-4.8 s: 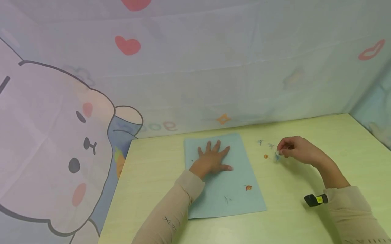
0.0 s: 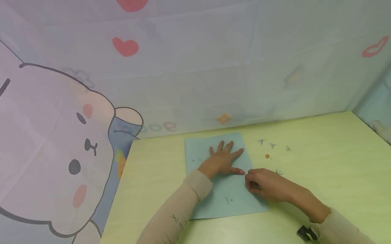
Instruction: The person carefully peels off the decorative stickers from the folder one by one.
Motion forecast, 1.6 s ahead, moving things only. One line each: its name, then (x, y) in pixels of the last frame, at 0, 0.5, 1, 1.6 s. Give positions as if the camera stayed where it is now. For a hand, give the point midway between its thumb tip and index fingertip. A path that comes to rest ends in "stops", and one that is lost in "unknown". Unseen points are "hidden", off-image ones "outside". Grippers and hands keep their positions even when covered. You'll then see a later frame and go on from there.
red-orange flower sticker: (250, 188) (252, 183) (259, 170) hidden
right hand: (245, 186) (246, 179) (255, 167) unknown

